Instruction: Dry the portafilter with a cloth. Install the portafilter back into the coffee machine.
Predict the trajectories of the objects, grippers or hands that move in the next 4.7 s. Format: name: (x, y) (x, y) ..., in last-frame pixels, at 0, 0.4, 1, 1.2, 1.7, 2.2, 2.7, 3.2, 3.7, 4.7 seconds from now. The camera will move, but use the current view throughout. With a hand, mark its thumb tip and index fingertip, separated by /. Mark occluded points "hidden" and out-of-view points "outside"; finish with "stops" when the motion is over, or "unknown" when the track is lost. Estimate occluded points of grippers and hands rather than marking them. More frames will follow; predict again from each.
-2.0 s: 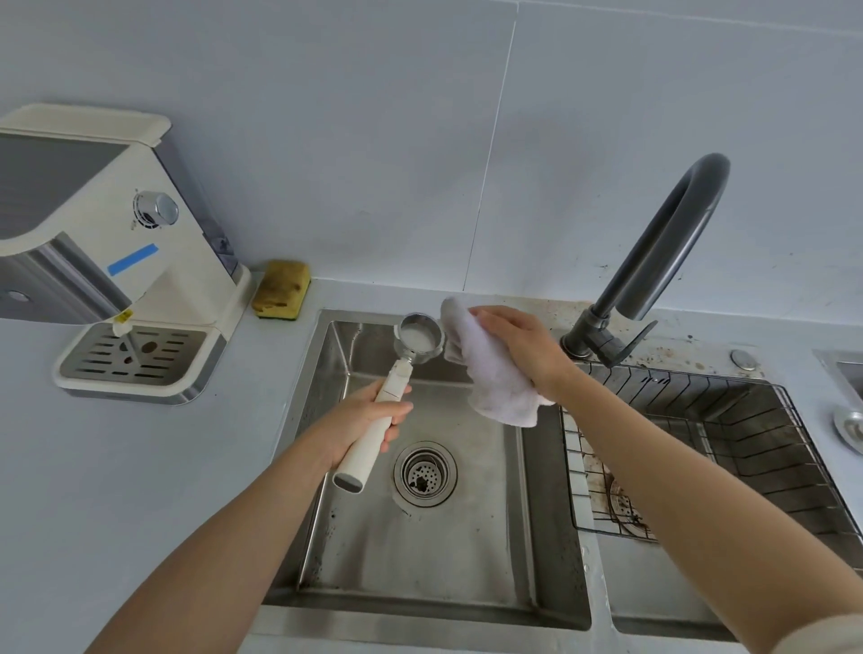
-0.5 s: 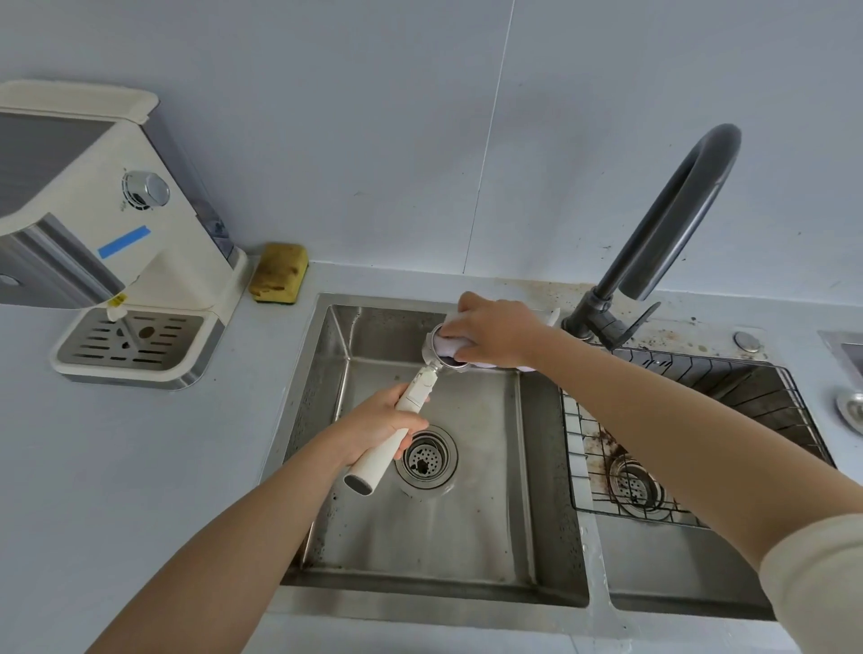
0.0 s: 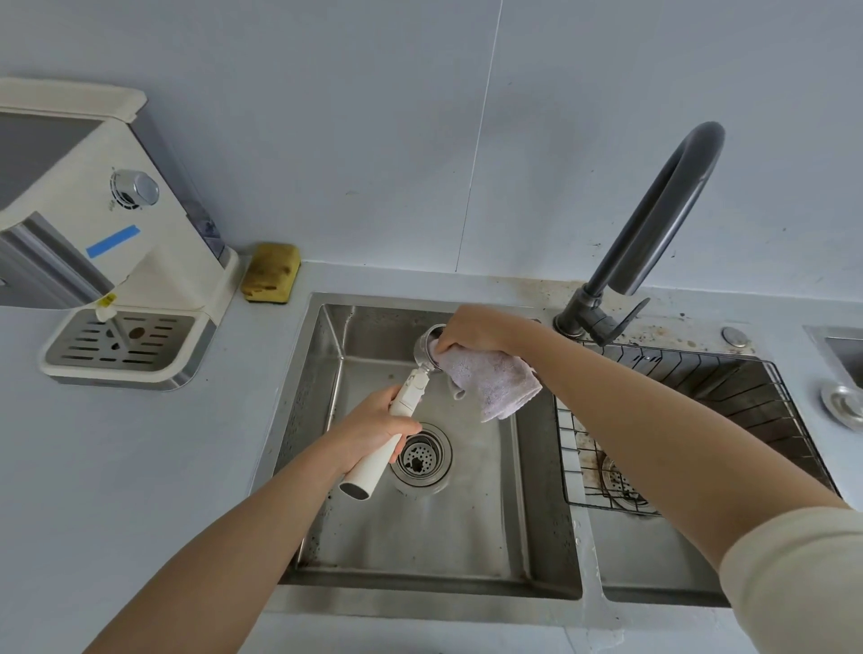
portafilter with cream handle: (405, 402) (395, 396) (361, 369) (358, 367) (355, 357) (359, 358) (387, 370) (354, 423) (93, 518) outside
pale lilac cloth: (488, 378) (457, 365) (451, 313) (425, 287) (403, 284) (420, 279) stops
left hand: (419, 430)/(422, 407) (408, 423)/(413, 398) (379, 390)/(382, 368) (374, 390)/(377, 367) (370, 377)/(373, 357) (376, 375)/(379, 354) (407, 390)/(410, 370) (377, 444)/(372, 433) (78, 588)/(101, 538) outside
right hand: (436, 346)/(457, 350) (431, 326)/(437, 338) (425, 286)/(420, 279) (417, 286)/(396, 276) (434, 287)/(404, 260) (417, 303)/(417, 268) (380, 358)/(376, 350) (349, 400)/(346, 397) (100, 480)/(107, 472) outside

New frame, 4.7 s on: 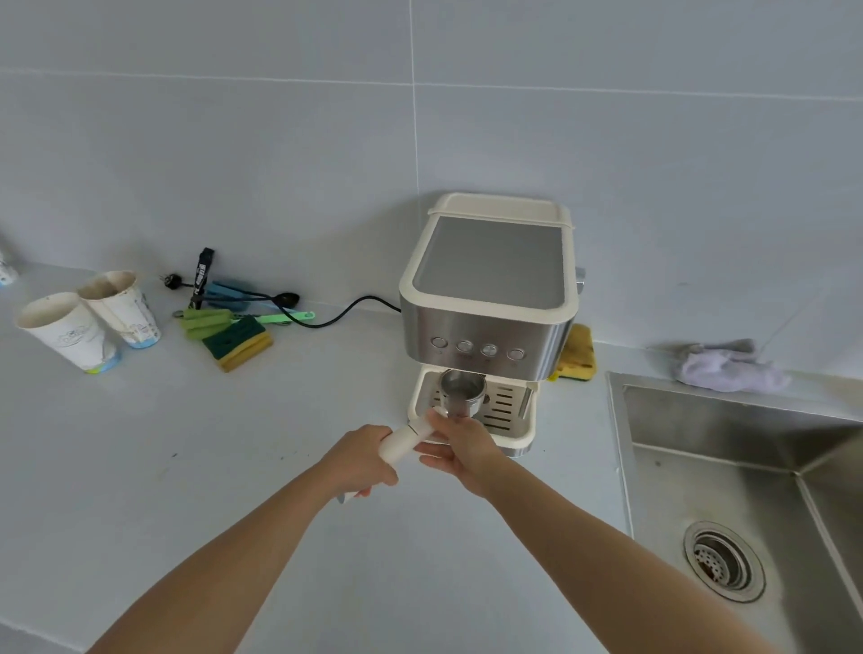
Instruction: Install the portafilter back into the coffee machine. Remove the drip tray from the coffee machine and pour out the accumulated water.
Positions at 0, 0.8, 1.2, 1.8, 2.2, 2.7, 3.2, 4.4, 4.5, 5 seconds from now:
portafilter with cream handle: (409, 437) (408, 381) (417, 373) (414, 364) (411, 364) (437, 390) (454, 399) stops
left hand: (393, 476)/(390, 459) (378, 409)/(385, 397) (388, 396)/(394, 388) (391, 389)/(400, 379) (393, 386)/(403, 377) (438, 425)/(436, 410) (460, 438)/(459, 415) (420, 403)/(430, 393) (407, 407)/(411, 387) (442, 442)/(425, 378)
right hand: (422, 410)/(419, 414) (534, 277)/(548, 282) (536, 278)/(551, 283) (536, 276)/(553, 279) (538, 278)/(552, 282) (536, 277)/(550, 281) (540, 282)/(550, 284) (609, 353)/(614, 345) (589, 405)/(611, 386) (494, 450)/(538, 401)

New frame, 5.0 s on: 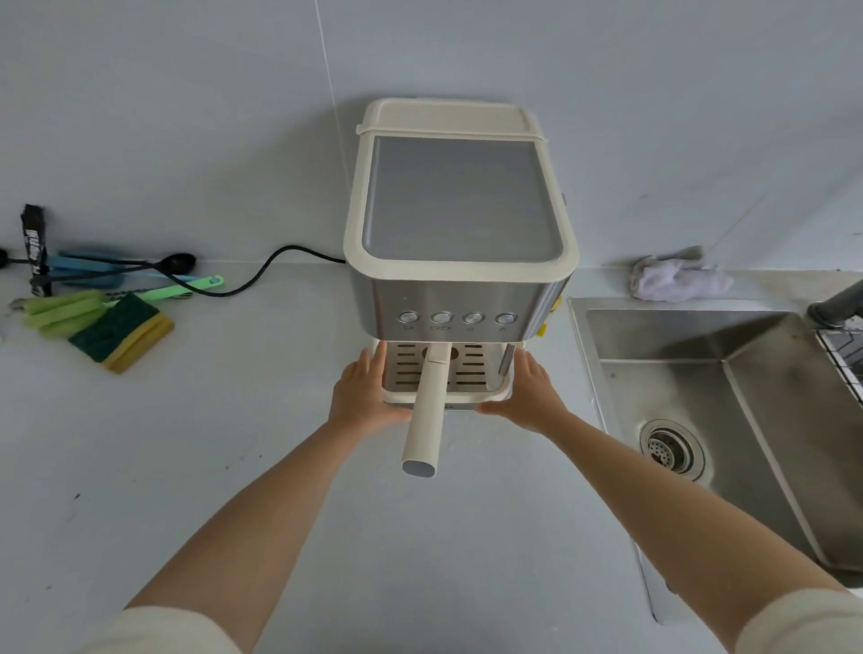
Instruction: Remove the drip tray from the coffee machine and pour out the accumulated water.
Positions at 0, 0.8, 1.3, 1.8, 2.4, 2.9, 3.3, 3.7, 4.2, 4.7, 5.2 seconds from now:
cream drip tray with red float: (442, 375) (445, 377) (471, 435) (520, 551) (550, 576) stops
slotted metal drip grate: (442, 367) (447, 367) (475, 434) (525, 553) (553, 576) (553, 573) (547, 562) (513, 551) (374, 555) (363, 564) (362, 568)
left hand: (414, 411)/(380, 342) (416, 402)/(390, 349) (446, 490)/(404, 419) (496, 608)/(439, 497) (528, 633)/(471, 520) (554, 611)/(536, 544) (551, 606)/(530, 542) (514, 595)/(499, 529) (374, 613)/(359, 556) (355, 627)/(337, 563) (426, 622)/(400, 520)
right hand: (471, 408)/(508, 345) (472, 410)/(495, 346) (504, 484)/(525, 389) (559, 609)/(592, 489) outside/(623, 515) (575, 631)/(551, 546) (572, 624)/(549, 546) (535, 609)/(515, 531) (398, 621)/(386, 547) (377, 630)/(375, 547) (445, 602)/(443, 511)

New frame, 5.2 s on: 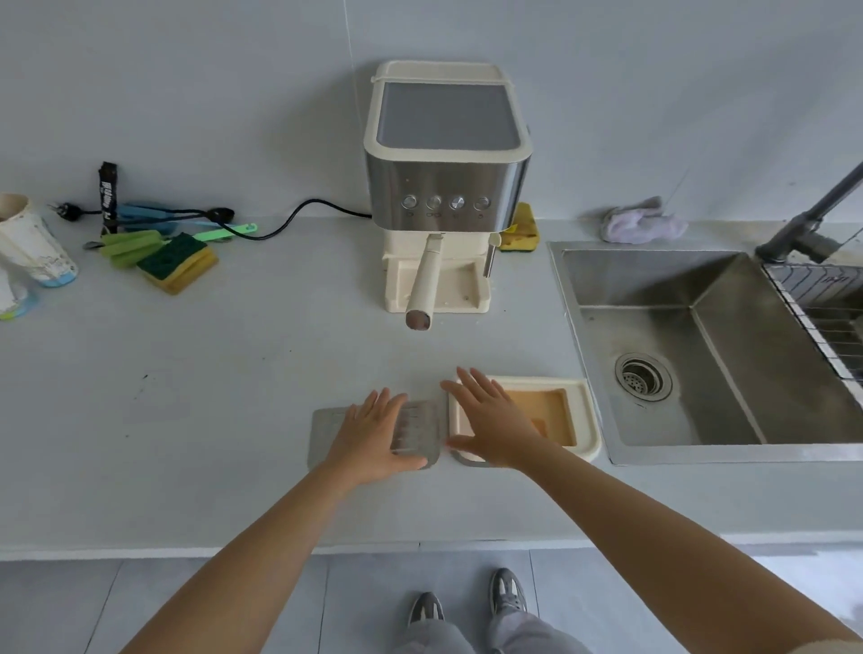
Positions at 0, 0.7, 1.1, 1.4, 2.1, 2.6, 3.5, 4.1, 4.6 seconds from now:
cream drip tray with red float: (526, 421) (524, 419) (541, 406) (584, 378) (714, 325) (743, 305) (719, 296) (706, 315) (707, 323)
left hand: (427, 454)/(406, 387) (493, 468)/(461, 374) (510, 459)/(479, 358) (563, 421)/(531, 332) (698, 354)/(656, 299) (734, 316)/(692, 278) (724, 265)/(677, 258) (715, 262)/(645, 265) (708, 271)/(640, 280)
right hand: (441, 434)/(440, 371) (556, 475)/(597, 388) (573, 461)/(614, 378) (617, 434)/(652, 354) (752, 367)/(754, 305) (784, 335)/(761, 302) (753, 313)/(730, 333) (747, 318)/(714, 355) (749, 320)/(727, 360)

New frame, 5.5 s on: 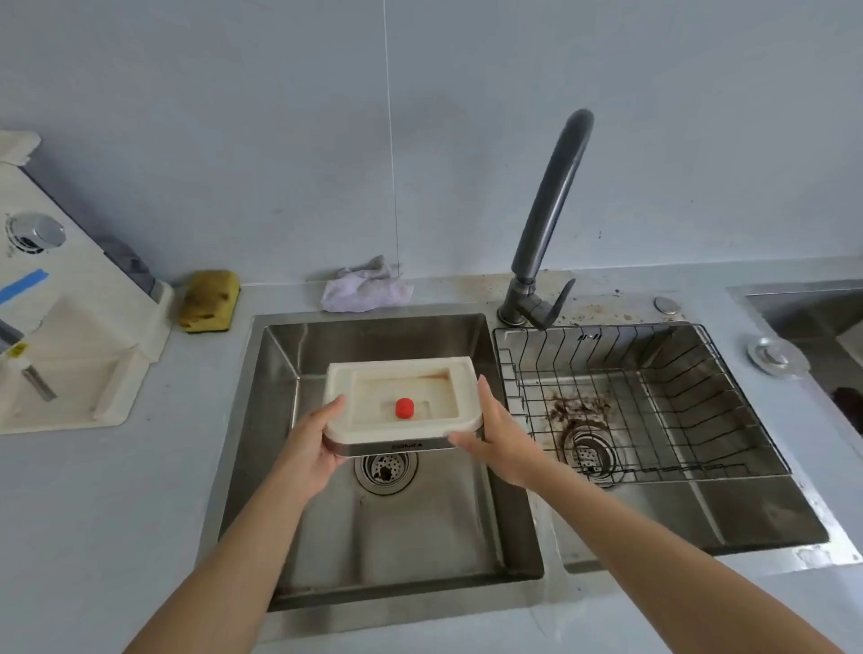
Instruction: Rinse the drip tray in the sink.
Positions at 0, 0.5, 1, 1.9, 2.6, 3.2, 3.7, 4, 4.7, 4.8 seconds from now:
cream drip tray with red float: (402, 403) (430, 369) (450, 380) (458, 384) (448, 394) (467, 395) (518, 392) (549, 389) (580, 361) (582, 352)
left hand: (347, 402)/(358, 401) (378, 382)/(379, 370) (397, 388)/(396, 371) (402, 391)/(404, 373) (394, 398)/(395, 377) (400, 393)/(414, 389) (445, 382)/(456, 387) (475, 378)/(484, 381) (505, 345)/(514, 348) (505, 337)/(514, 338)
right hand: (445, 431)/(479, 371) (577, 266)/(576, 304) (559, 277)/(555, 292) (564, 292)/(555, 297) (520, 351)/(508, 364) (530, 378)/(520, 369) (588, 375)/(573, 369) (621, 374)/(601, 369) (662, 351)/(642, 343) (663, 342)/(643, 330)

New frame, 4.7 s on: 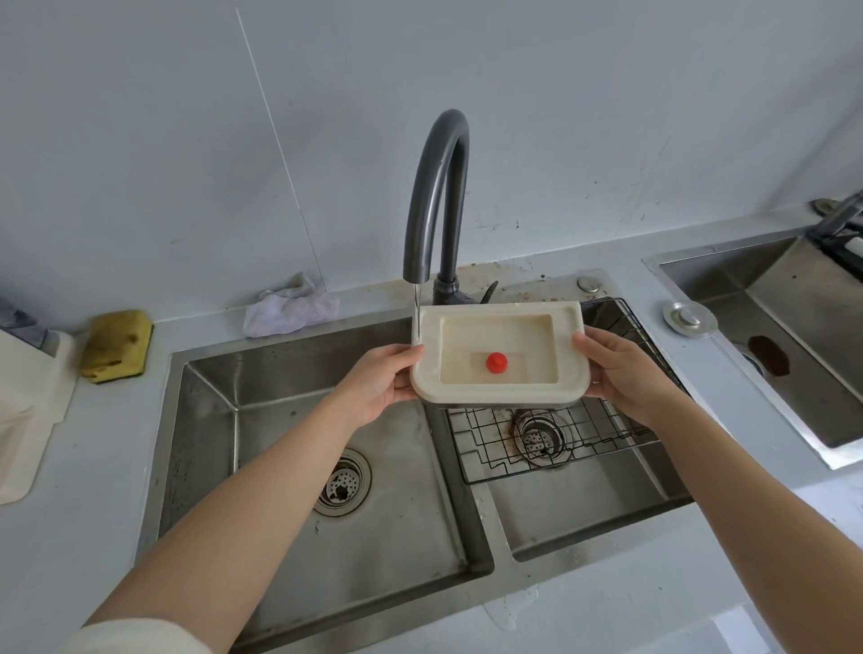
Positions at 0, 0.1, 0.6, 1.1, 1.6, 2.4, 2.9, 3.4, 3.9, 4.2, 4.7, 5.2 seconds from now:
cream drip tray with red float: (498, 355) (498, 346) (480, 348) (441, 362) (437, 379) (428, 367) (391, 350) (366, 327) (385, 323) (416, 333) (455, 326) (443, 335)
left hand: (424, 349)/(434, 351) (423, 341)/(432, 342) (406, 346)/(415, 343) (370, 347)/(375, 345) (368, 361)/(374, 364) (359, 346)/(362, 339) (316, 330)/(314, 318) (285, 320)/(279, 291) (309, 345)/(306, 315) (347, 364)/(350, 342) (388, 357)/(397, 345) (377, 367)/(384, 352)
right hand: (570, 335)/(552, 329) (570, 326)/(552, 317) (550, 329)/(534, 315) (510, 353)/(494, 347) (505, 369)/(491, 370) (495, 368)/(478, 363) (461, 351)/(445, 343) (442, 319)/(427, 307) (456, 291)/(449, 268) (477, 290)/(471, 268) (513, 276)/(512, 259) (504, 290)/(498, 269)

